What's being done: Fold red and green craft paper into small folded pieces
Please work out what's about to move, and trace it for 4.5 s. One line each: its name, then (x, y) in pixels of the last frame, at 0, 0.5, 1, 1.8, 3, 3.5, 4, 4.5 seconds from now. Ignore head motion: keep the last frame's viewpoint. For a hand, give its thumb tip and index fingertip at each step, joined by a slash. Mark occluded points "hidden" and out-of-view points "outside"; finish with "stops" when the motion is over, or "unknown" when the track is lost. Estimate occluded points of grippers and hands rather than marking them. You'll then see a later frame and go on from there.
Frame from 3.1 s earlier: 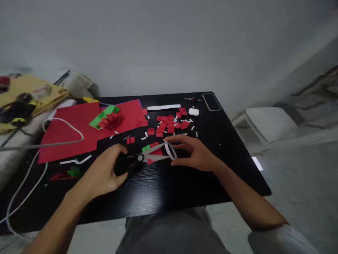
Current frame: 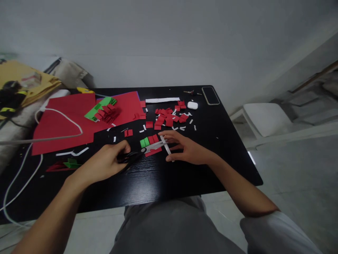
black-handled scissors: (143, 151) (143, 152) (129, 139) (125, 140) stops
thin roll of white tape: (166, 147) (167, 148) (173, 151) (187, 145) stops
red and green folded paper strip: (63, 166) (63, 166) (63, 166) (63, 166) (91, 167) (158, 148) (162, 147) (160, 146)
small piece of white tape: hidden hidden hidden (159, 138) (100, 141) (129, 141) (158, 140) (158, 139)
left hand: (130, 161)/(127, 157) (129, 160)/(127, 158) (126, 151)/(116, 149) (129, 147)/(129, 148) (97, 153)/(98, 148) (157, 133)/(150, 127) (155, 141)/(155, 145) (155, 141)/(155, 144)
right hand: (166, 162)/(159, 135) (166, 164)/(158, 137) (173, 164)/(165, 145) (177, 150)/(162, 135) (160, 149)/(160, 142) (154, 143)/(156, 138) (159, 141)/(160, 140) (159, 143)/(160, 141)

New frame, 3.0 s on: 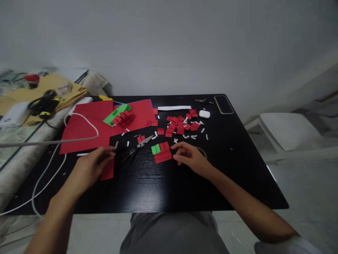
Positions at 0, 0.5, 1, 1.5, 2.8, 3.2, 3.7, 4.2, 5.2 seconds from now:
thin roll of white tape: (199, 155) (199, 155) (199, 155) (199, 155) (199, 155) (199, 155) (199, 155) (195, 154) (186, 152)
red and green folded paper strip: (108, 169) (171, 157) (174, 156) (173, 154) (172, 155) (174, 151) (172, 155) (168, 156) (177, 172)
small piece of white tape: (117, 145) (143, 146) (171, 148) (171, 146) hidden (173, 143) (172, 145) (171, 147) (180, 162)
left hand: (113, 156)/(113, 152) (170, 141)/(163, 135) (167, 148)/(166, 152) (167, 148)/(167, 152) (169, 149)/(166, 152) (164, 143)/(163, 145) (172, 149)/(169, 153) (169, 148)/(167, 152) (131, 155)/(127, 154)
right hand: (172, 157)/(171, 150) (166, 150)/(167, 145) (171, 148)/(171, 147) (171, 151)/(171, 148) (171, 150)/(171, 150) (175, 146)/(175, 147) (171, 149)/(172, 147) (175, 147)/(175, 143) (186, 162)/(182, 142)

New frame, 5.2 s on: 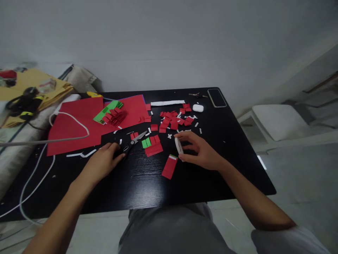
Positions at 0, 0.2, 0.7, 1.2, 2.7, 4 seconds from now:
black-handled scissors: (132, 143) (129, 141) (140, 152) (149, 157) stops
thin roll of white tape: (178, 147) (178, 147) (176, 153) (177, 154) (181, 156) (177, 155)
left hand: (125, 153)/(121, 153) (122, 153)/(117, 154) (130, 167)/(128, 160) (138, 168)/(132, 162) (138, 168)/(134, 163) (141, 169)/(132, 170)
right hand: (179, 157)/(175, 138) (179, 156)/(174, 136) (178, 172)/(172, 140) (178, 170)/(169, 140) (177, 160)/(170, 143) (176, 157)/(169, 143)

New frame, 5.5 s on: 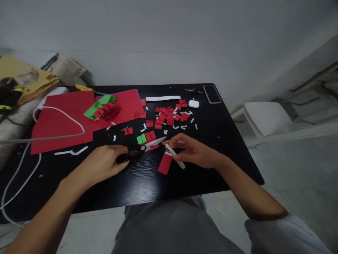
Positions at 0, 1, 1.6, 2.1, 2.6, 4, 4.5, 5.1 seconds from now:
black-handled scissors: (142, 149) (121, 138) stops
thin roll of white tape: (176, 157) hidden (190, 144) stops
red and green folded paper strip: (165, 163) (165, 163) (165, 163) (165, 163) (169, 166) (159, 142) (162, 146) (166, 148)
small piece of white tape: hidden (168, 134) (161, 136) (158, 135) (150, 130) (153, 129) (157, 131) (161, 142)
left hand: (130, 158)/(126, 159) (113, 148)/(110, 148) (162, 140)/(158, 142) (159, 137)/(156, 141) (149, 133)/(148, 136) (160, 142)/(152, 134) (162, 146)/(156, 135) (157, 143)/(158, 145)
right hand: (175, 159)/(169, 147) (177, 151)/(168, 132) (168, 160)/(160, 135) (166, 161)/(160, 137) (170, 167)/(166, 161) (160, 147)/(159, 141) (161, 143)/(160, 142) (162, 143)/(162, 141)

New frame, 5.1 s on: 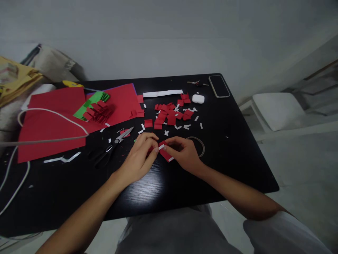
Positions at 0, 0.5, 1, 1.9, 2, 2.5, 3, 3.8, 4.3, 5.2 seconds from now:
small piece of white tape: (171, 159) (170, 161) (169, 161) (168, 161) (168, 161) (168, 161) (170, 160) (171, 160) (166, 161) (164, 161)
left hand: (156, 148)/(158, 151) (157, 148)/(158, 151) (157, 148)/(158, 150) (158, 147)/(157, 150) (158, 147)/(157, 150) (158, 146)/(156, 150) (157, 147)/(158, 149) (156, 142)/(150, 149) (159, 147)/(158, 149) (160, 147)/(159, 148)
right hand: (162, 148)/(162, 145) (161, 149)/(162, 146) (160, 149)/(162, 146) (160, 150)/(160, 147) (160, 150)/(160, 147) (161, 150)/(160, 147) (163, 147)/(162, 145) (165, 145)/(164, 143) (161, 148)/(163, 143) (163, 144)/(167, 139)

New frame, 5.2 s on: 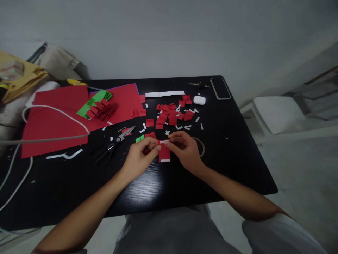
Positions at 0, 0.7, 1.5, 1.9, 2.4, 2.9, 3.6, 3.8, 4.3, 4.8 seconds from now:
red and green folded paper strip: (164, 152) (165, 156) (165, 156) (163, 153) (159, 146) (159, 146) (161, 138) (159, 139) (156, 140) (155, 136)
small piece of white tape: (165, 160) (168, 160) (167, 161) (164, 160) (160, 156) (160, 156) (164, 149) (165, 149) (165, 149) (164, 140)
left hand: (161, 146)/(160, 147) (161, 150)/(162, 151) (161, 150)/(162, 152) (161, 149)/(161, 151) (155, 143)/(155, 144) (155, 142)/(154, 143) (160, 146)/(158, 145) (163, 151)/(160, 152) (163, 152)/(159, 154) (161, 146)/(160, 148)
right hand: (164, 143)/(168, 139) (166, 148)/(159, 148) (167, 147)/(163, 147) (168, 145)/(165, 147) (169, 140)/(170, 135) (173, 134)/(169, 133) (164, 145)/(165, 138) (164, 145)/(163, 138) (165, 143)/(169, 141) (167, 143)/(164, 143)

